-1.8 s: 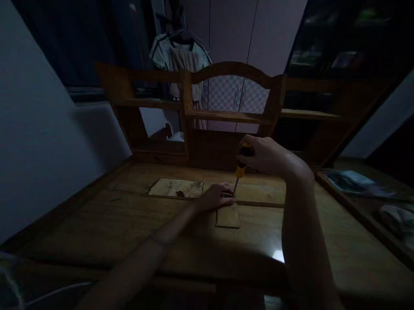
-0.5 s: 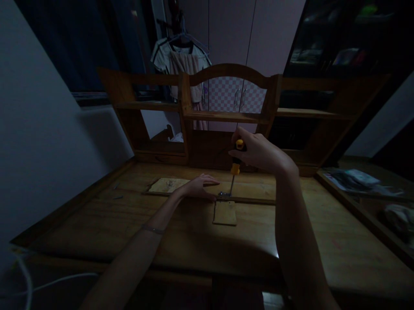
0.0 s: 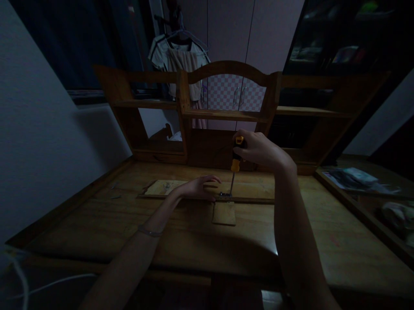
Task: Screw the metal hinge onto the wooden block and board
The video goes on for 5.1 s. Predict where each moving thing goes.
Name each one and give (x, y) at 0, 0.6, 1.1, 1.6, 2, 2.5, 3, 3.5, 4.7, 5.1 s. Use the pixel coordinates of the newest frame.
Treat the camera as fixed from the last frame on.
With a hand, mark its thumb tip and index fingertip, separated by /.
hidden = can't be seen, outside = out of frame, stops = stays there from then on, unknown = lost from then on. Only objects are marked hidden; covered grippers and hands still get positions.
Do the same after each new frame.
left hand: (215, 202)/(221, 183) (214, 201)/(220, 192) stops

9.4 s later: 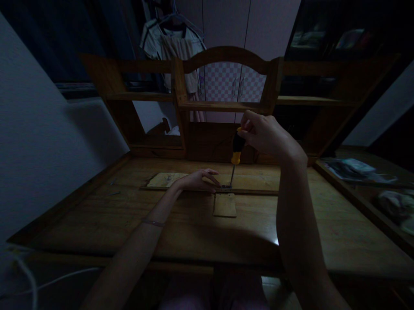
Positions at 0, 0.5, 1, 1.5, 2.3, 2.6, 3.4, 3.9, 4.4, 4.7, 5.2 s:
right hand: (242, 133)/(238, 128) (239, 133)/(241, 133) (237, 139)/(233, 136) (241, 140)/(236, 134) (235, 139)/(237, 137) (240, 139)/(235, 133) (234, 139)/(239, 135) (236, 138)/(232, 133) (238, 139)/(235, 137) (232, 140)/(234, 140) (230, 139)/(235, 141)

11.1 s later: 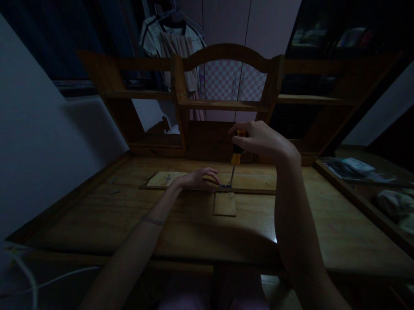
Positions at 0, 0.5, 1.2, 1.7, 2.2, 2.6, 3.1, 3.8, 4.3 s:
right hand: (234, 139)/(230, 138) (235, 140)/(234, 135) (237, 139)/(234, 131) (236, 138)/(232, 133) (237, 139)/(234, 134) (237, 137)/(237, 132) (236, 137)/(238, 133) (234, 138)/(236, 134) (229, 137)/(233, 137)

